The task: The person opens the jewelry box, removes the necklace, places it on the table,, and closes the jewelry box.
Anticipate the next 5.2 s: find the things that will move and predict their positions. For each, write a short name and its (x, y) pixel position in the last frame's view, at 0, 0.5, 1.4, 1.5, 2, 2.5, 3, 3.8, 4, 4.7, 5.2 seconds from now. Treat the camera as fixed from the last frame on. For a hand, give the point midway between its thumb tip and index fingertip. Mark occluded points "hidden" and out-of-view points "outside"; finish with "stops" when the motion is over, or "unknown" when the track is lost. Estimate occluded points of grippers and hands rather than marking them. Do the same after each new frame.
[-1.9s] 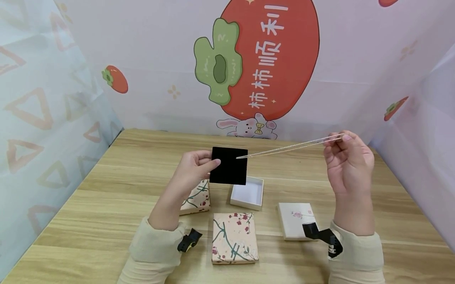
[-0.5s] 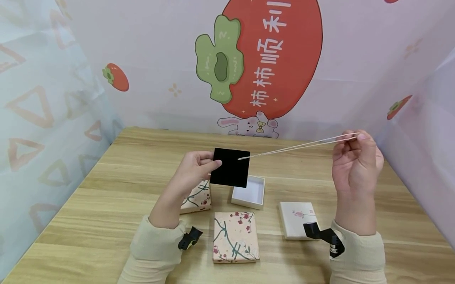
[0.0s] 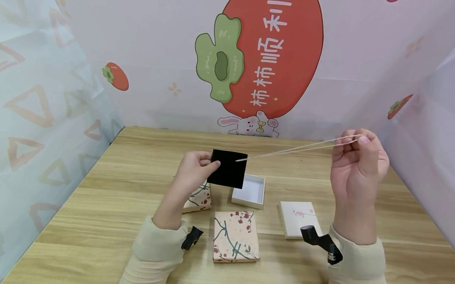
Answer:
thin silver necklace: (299, 148) (356, 164) (304, 147) (303, 147) (274, 127) (302, 151) (310, 159) stops
black foam insert: (227, 169) (220, 165) (223, 170) (222, 172) (229, 172) (230, 177) (229, 178) (229, 179) (229, 179) (227, 179) (226, 177)
left hand: (214, 159) (207, 159) (210, 165) (210, 167) (217, 166) (218, 171) (216, 171) (217, 171) (217, 171) (213, 171) (212, 169)
right hand: (354, 137) (374, 143) (304, 108) (304, 107) (284, 101) (316, 121) (332, 141) (338, 159) (340, 154) (284, 151) (255, 179)

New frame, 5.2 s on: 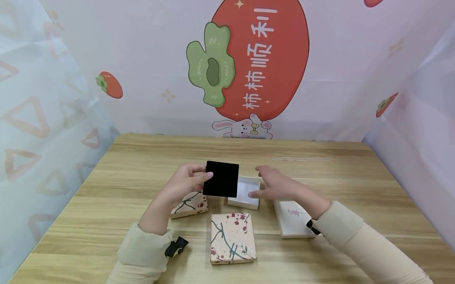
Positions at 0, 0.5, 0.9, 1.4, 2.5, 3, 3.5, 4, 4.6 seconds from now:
black foam insert: (221, 179) (221, 180) (221, 180) (220, 179) (233, 169) (235, 161) (236, 163) (240, 164) (243, 165)
white jewelry box base: (245, 192) (244, 192) (244, 192) (244, 191) (255, 168) (258, 163) (259, 164) (260, 165) (246, 165)
left hand: (207, 172) (207, 173) (206, 173) (206, 173) (220, 163) (221, 156) (223, 157) (228, 159) (231, 160)
right hand: (250, 181) (247, 192) (247, 193) (248, 189) (254, 170) (255, 165) (254, 165) (251, 166) (251, 163)

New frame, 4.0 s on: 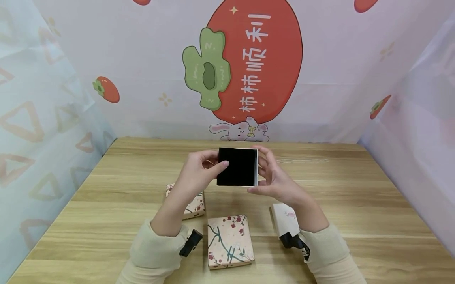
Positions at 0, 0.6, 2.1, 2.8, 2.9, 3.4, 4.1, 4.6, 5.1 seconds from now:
white jewelry box base: (255, 167) (241, 168) (243, 162) (242, 162) (242, 163) (239, 165) (236, 168) (239, 165) (241, 167)
left hand: (224, 162) (227, 163) (228, 151) (231, 162) (231, 163) (229, 166) (228, 157) (224, 155) (220, 161)
right hand: (247, 169) (247, 165) (251, 159) (250, 160) (250, 160) (248, 162) (245, 165) (249, 162) (251, 164)

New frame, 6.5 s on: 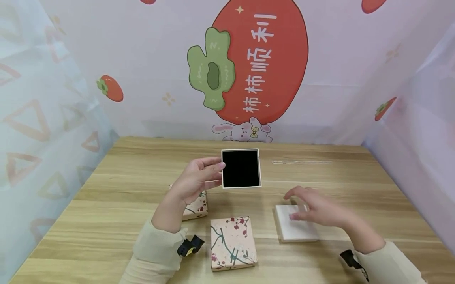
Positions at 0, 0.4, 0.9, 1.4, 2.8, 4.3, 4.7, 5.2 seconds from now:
black foam insert: (241, 168) (241, 169) (242, 171) (241, 170) (230, 172) hidden hidden hidden
white jewelry box base: (241, 168) (241, 169) (242, 171) (241, 170) (229, 175) (228, 173) hidden hidden
white lid with pink flower: (295, 223) (293, 223) (292, 222) (290, 184) (251, 168) (247, 172) (247, 175) (245, 176)
left hand: (221, 163) (221, 164) (222, 166) (220, 165) (226, 166) (229, 164) stops
right hand: (284, 209) (285, 227) (285, 226) (282, 188) (245, 170) (240, 174) stops

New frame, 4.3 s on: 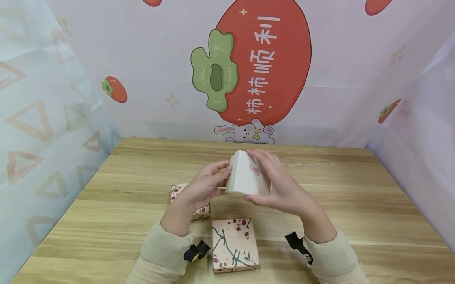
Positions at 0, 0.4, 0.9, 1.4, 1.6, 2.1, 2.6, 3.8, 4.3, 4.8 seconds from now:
white lid with pink flower: (250, 174) (247, 177) (251, 179) (245, 170) (245, 171) (249, 165) (252, 151) (251, 153) stops
left hand: (232, 165) (234, 169) (233, 165) (228, 162) (227, 162) (230, 158) (232, 139) (232, 153) (231, 148) (241, 149)
right hand: (243, 176) (243, 179) (240, 178) (254, 163) (251, 166) (253, 163) (258, 150) (254, 153) (253, 153) (259, 144)

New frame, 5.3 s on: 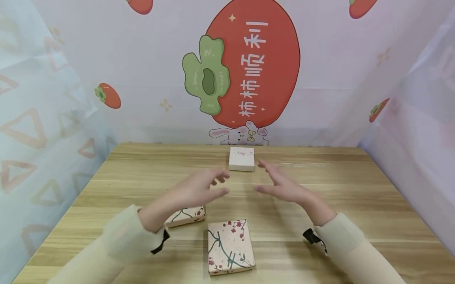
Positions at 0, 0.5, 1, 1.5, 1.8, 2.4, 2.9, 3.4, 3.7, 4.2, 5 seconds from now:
peach blossom-pattern box lid: (230, 246) (230, 246) (231, 246) (231, 247) (234, 231) (245, 192) (246, 178) (250, 179) (250, 181) (253, 179) (259, 173)
left hand: (227, 185) (222, 233) (220, 248) (219, 248) (221, 233) (225, 180) (225, 167) (226, 174) (225, 179) stops
right hand: (253, 173) (239, 212) (234, 242) (234, 246) (239, 232) (249, 195) (252, 181) (255, 181) (255, 182) (258, 183) (266, 178)

